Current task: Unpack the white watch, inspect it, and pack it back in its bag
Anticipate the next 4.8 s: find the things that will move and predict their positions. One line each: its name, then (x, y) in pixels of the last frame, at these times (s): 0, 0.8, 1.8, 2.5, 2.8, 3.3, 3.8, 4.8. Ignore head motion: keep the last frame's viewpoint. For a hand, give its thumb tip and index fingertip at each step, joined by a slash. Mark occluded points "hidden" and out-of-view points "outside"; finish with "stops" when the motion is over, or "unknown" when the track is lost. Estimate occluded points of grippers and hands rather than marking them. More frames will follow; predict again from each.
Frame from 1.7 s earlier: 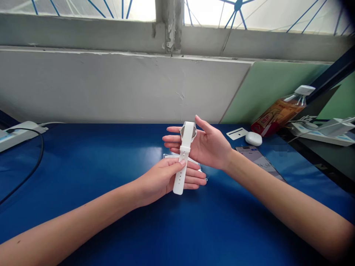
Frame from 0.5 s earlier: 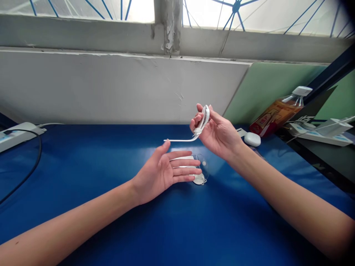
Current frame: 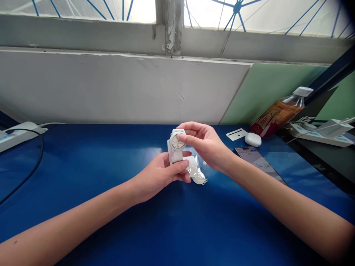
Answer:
white wristwatch: (177, 145) (187, 146) (189, 145) (197, 163) (205, 171) (214, 161) (207, 166) (202, 169)
clear plastic bag with white card insert: (193, 168) (193, 168) (193, 168) (195, 176) (196, 173) (189, 169) stops
left hand: (191, 160)/(195, 159) (195, 161)/(202, 172) (194, 161)/(203, 169) (185, 173)/(190, 165) (186, 175)/(194, 166) (187, 177)/(187, 156) (187, 178)/(189, 157) (187, 179)/(190, 160)
right hand: (180, 135)/(176, 131) (184, 126)/(172, 130) (187, 122)/(169, 131) (209, 167)/(201, 157) (209, 174)/(205, 172) (225, 160)/(217, 158) (210, 166)/(206, 163) (207, 182)/(195, 158)

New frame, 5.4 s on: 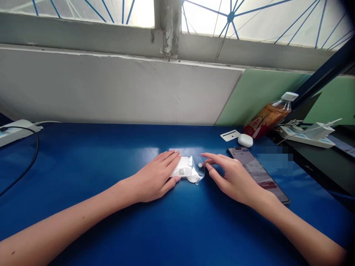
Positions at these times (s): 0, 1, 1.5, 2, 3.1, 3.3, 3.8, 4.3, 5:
white wristwatch: hidden hidden hidden hidden (193, 161) (201, 156) (193, 170) (194, 172) (192, 165)
clear plastic bag with white card insert: (184, 167) (183, 167) (182, 167) (182, 168) (191, 162) (198, 159) (192, 176) (192, 179) (193, 170)
left hand: (180, 179)/(185, 158) (180, 179)/(183, 158) (180, 179)/(184, 159) (182, 180)/(183, 158) (179, 175)/(183, 152) (180, 177)/(181, 148) (181, 198)/(185, 150) (182, 196)/(187, 157) (182, 191)/(186, 158)
right hand: (209, 165)/(201, 155) (197, 177)/(188, 166) (195, 181)/(186, 166) (195, 172)/(187, 167) (212, 162)/(204, 158) (219, 152)/(216, 155) (204, 158)/(200, 162) (199, 178)/(197, 157) (200, 179)/(196, 152)

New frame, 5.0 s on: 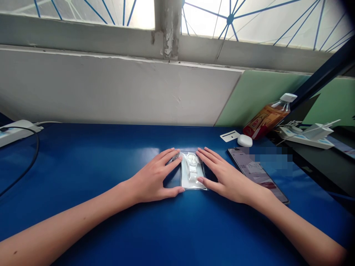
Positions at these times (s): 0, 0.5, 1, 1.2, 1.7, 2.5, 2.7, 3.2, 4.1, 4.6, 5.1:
clear plastic bag with white card insert: (192, 171) (191, 171) (190, 173) (190, 173) (189, 174) (189, 175) (190, 172) (185, 166) stops
left hand: (182, 191)/(185, 158) (182, 192)/(185, 158) (184, 198)/(180, 152) (182, 197)/(181, 153) (183, 196)/(182, 153) (183, 196)/(181, 155) (183, 193)/(181, 152) (171, 169)/(177, 152) (176, 184)/(176, 154) stops
right hand: (199, 180)/(196, 152) (199, 189)/(195, 153) (197, 191)/(193, 155) (202, 193)/(196, 153) (201, 195)/(196, 154) (203, 196)/(195, 152) (203, 194)/(196, 152) (203, 172)/(198, 149) (202, 179)/(197, 154) stops

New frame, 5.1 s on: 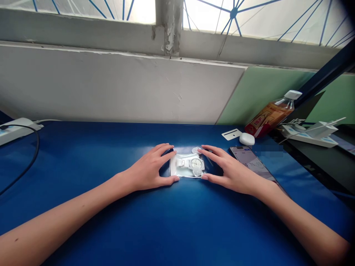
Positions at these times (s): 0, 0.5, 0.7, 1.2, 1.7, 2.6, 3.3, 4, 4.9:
left hand: (177, 180)/(178, 153) (177, 176)/(180, 157) (175, 169)/(180, 157) (176, 176)/(179, 149) (178, 180)/(179, 154) stops
right hand: (204, 177)/(198, 151) (206, 171)/(195, 156) (208, 168)/(197, 163) (208, 162)/(200, 148) unknown

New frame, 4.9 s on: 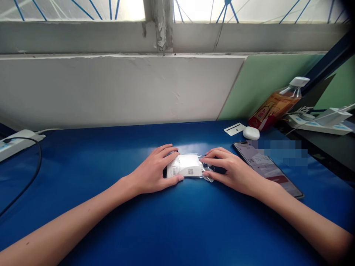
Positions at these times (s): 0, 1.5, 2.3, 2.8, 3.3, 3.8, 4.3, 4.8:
white wristwatch: hidden hidden (210, 163) (209, 156) (231, 132) (215, 158) (212, 138) (188, 143)
left hand: (183, 180)/(183, 154) (181, 181)/(183, 158) (181, 181)/(181, 155) (182, 178)/(181, 156) (182, 182)/(181, 153) (187, 179)/(193, 153) (205, 164)/(213, 179) (197, 156)/(209, 170)
right hand: (206, 173)/(198, 163) (205, 173)/(200, 162) (210, 171)/(205, 158) (214, 159)/(207, 153) (239, 136)/(233, 129) (221, 162)/(214, 153) (197, 139)/(205, 140) (191, 119)/(171, 129)

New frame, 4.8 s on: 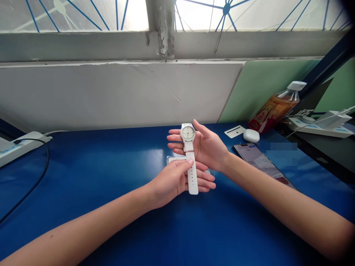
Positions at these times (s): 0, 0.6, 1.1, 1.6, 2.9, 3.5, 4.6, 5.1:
white wristwatch: (189, 144) (190, 147) (192, 145) (192, 142) (196, 143) (195, 144) (190, 152) (192, 147)
left hand: (197, 157)/(209, 170) (199, 159)/(212, 172) (200, 157)/(211, 171) (196, 157)/(207, 168) (202, 160)/(212, 170) (204, 163)/(215, 173) (199, 156)/(205, 163) (201, 159)/(206, 169)
right hand: (192, 122)/(173, 132) (194, 122)/(172, 135) (195, 122)/(173, 134) (197, 121)/(173, 131) (190, 128)/(176, 129) (197, 122)/(177, 131) (185, 134)/(175, 134) (188, 140)/(178, 124)

